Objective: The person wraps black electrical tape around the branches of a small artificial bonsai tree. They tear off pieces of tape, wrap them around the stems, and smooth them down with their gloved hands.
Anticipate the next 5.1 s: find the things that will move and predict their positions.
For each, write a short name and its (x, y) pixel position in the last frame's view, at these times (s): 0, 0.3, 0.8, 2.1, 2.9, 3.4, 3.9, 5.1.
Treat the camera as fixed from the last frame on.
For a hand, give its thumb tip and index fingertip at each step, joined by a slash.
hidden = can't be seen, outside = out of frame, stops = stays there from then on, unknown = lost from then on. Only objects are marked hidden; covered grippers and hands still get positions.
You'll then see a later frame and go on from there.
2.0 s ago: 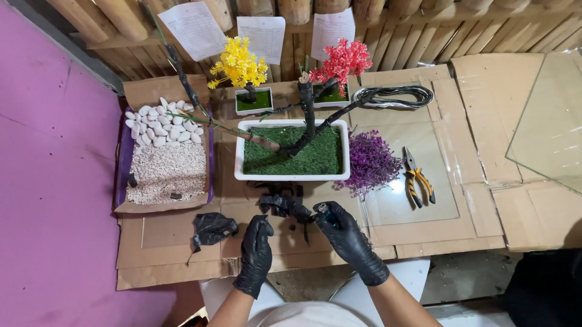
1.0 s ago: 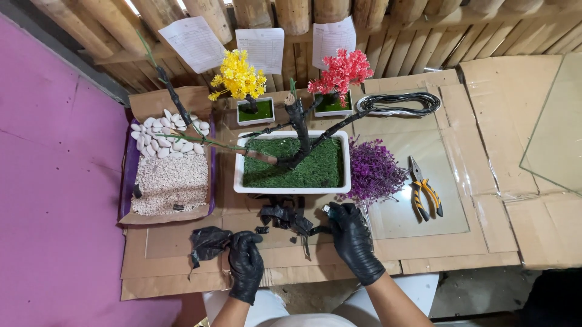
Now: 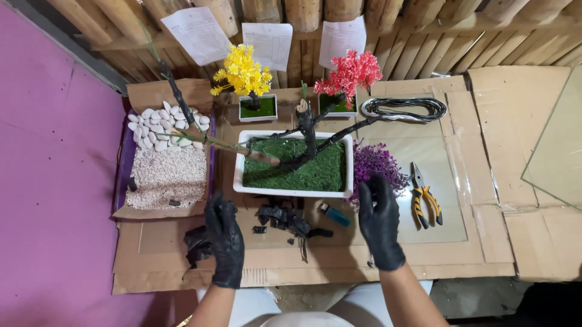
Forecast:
long strip of black tape: (303, 246) (303, 246) (303, 246) (303, 246) (302, 239) (314, 227) (313, 221) (312, 262)
left hand: (226, 206)/(220, 195) (242, 187)/(236, 183) (232, 165)/(231, 157) (227, 183)/(228, 177) (258, 259)/(253, 239) (286, 238)/(293, 234) (247, 228)/(253, 218) (303, 227)/(304, 224)
right hand: (363, 186)/(364, 176) (345, 169)/(349, 163) (340, 187)/(346, 185) (344, 220)/(345, 213) (303, 252)/(305, 247) (313, 233)/(311, 226) (373, 233)/(367, 227) (297, 246)/(310, 211)

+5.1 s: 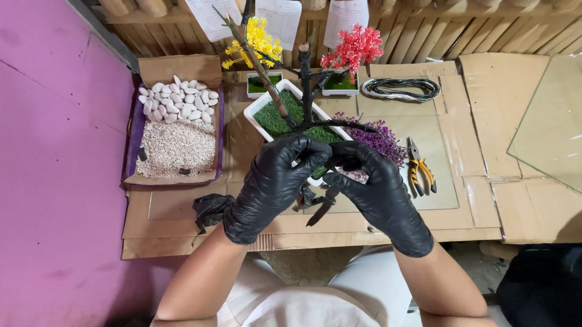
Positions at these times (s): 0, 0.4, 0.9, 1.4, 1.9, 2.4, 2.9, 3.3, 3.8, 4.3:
long strip of black tape: (327, 198) (329, 190) (322, 143) (318, 131) (318, 132) (320, 135) (330, 125) (324, 109) (318, 88) (309, 77)
left hand: (326, 153)/(327, 150) (296, 131)/(304, 123) (293, 73)/(299, 71) (311, 68)/(311, 80) (309, 77)/(315, 72) (308, 78)/(315, 74) (307, 86)/(316, 75) (310, 83)/(315, 77) (313, 80)/(319, 69) (310, 73)/(318, 63)
right hand: (317, 177)/(328, 148) (337, 155)/(338, 148) (328, 100)/(331, 103) (314, 80)/(319, 85) (317, 78)/(314, 81) (330, 109)/(327, 112) (334, 119)/(330, 115) (329, 124)/(325, 115) (330, 70)/(317, 79) (306, 89)/(303, 70)

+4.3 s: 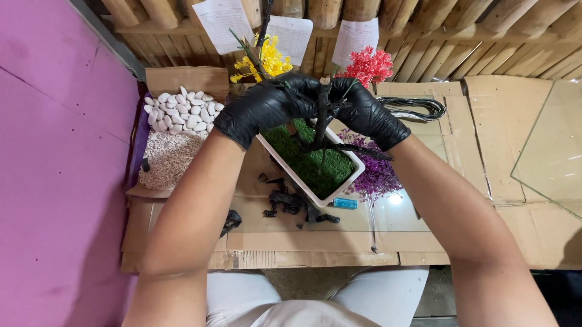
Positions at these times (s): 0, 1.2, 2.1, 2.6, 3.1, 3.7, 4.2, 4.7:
long strip of black tape: (323, 102) (311, 93) (312, 93) (329, 85) (325, 86) (345, 98) (353, 145) (338, 110)
left hand: (327, 101)/(333, 89) (323, 112)/(302, 36) (319, 107)/(276, 34) (320, 105)/(329, 106) (328, 113)/(335, 103) (331, 110)/(335, 102) stops
right hand: (317, 110)/(315, 91) (319, 84)/(311, 84) (333, 82)/(288, 69) (336, 83)/(337, 72) (333, 121)/(331, 97) (351, 107)/(356, 89) (432, 116)/(423, 113) (344, 132)/(338, 96)

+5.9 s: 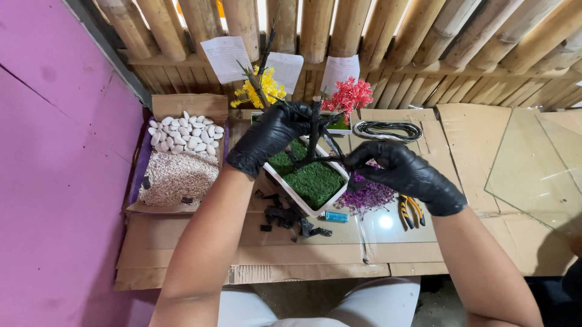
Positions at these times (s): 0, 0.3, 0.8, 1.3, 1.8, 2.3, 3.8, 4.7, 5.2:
long strip of black tape: (335, 145) (341, 149) (348, 159) (324, 143) (319, 143) (316, 144) (304, 152) (315, 120) (322, 115)
left hand: (323, 126)/(326, 120) (323, 123)/(324, 117) (323, 123)/(324, 117) (319, 123)/(320, 117) (318, 119)/(319, 114) (324, 123)/(332, 126) (302, 141)/(301, 137) (296, 113)/(307, 112) (315, 104)/(313, 109)
right hand: (353, 172)/(347, 163) (347, 112)/(341, 119) (322, 134)/(323, 138) (329, 151)/(322, 157) (317, 149)/(311, 157) (319, 151)/(315, 161) (288, 174)/(289, 157) (358, 124)/(356, 114) (325, 83)/(312, 75)

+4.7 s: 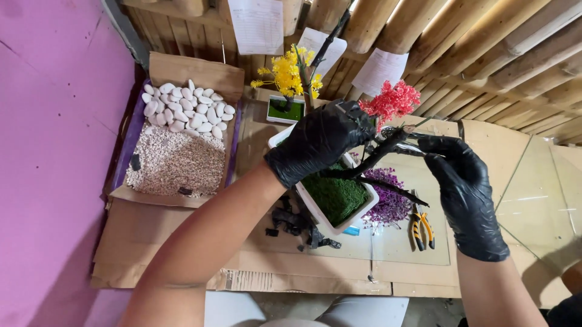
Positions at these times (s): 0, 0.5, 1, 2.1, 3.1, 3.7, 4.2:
long strip of black tape: (377, 141) (386, 135) (386, 125) (409, 142) (405, 160) (398, 164) (395, 165)
left hand: (354, 126)/(370, 129) (381, 122)/(375, 125) (387, 130)/(384, 114) (367, 168)/(376, 152) (356, 163)/(355, 152) (352, 164)/(348, 151) (357, 158)/(360, 153)
right hand: (429, 156)/(427, 142) (422, 109)/(397, 90) (395, 132)/(383, 122) (420, 146)/(422, 142) (423, 165)/(425, 161) (414, 170)/(414, 172) (412, 175)/(413, 176)

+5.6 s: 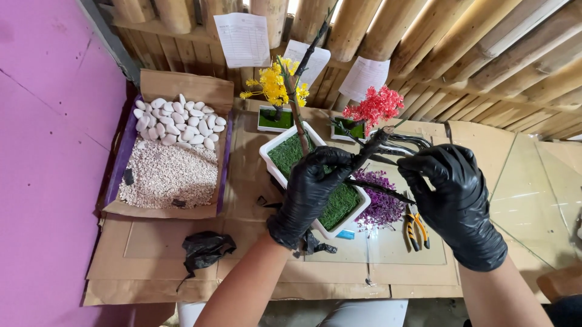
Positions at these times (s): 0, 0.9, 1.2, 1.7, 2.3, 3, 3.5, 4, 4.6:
long strip of black tape: (383, 160) (391, 156) (382, 170) (362, 165) (359, 155) (363, 130) (359, 121) (392, 157) (379, 168)
left hand: (349, 167)/(347, 161) (342, 163)/(349, 156) (354, 167)/(356, 161) (354, 159)/(351, 148) (355, 157)/(366, 151) (349, 129)/(356, 122) (361, 111)/(361, 101) (332, 171)/(320, 152) (375, 174)/(375, 169)
right hand: (406, 165)/(403, 163) (411, 154)/(416, 157) (406, 176)/(403, 182) (369, 173)/(376, 170) (363, 170)/(371, 150) (374, 134)/(375, 133) (366, 139)/(356, 128) (383, 167)/(389, 158) (388, 192)/(386, 185)

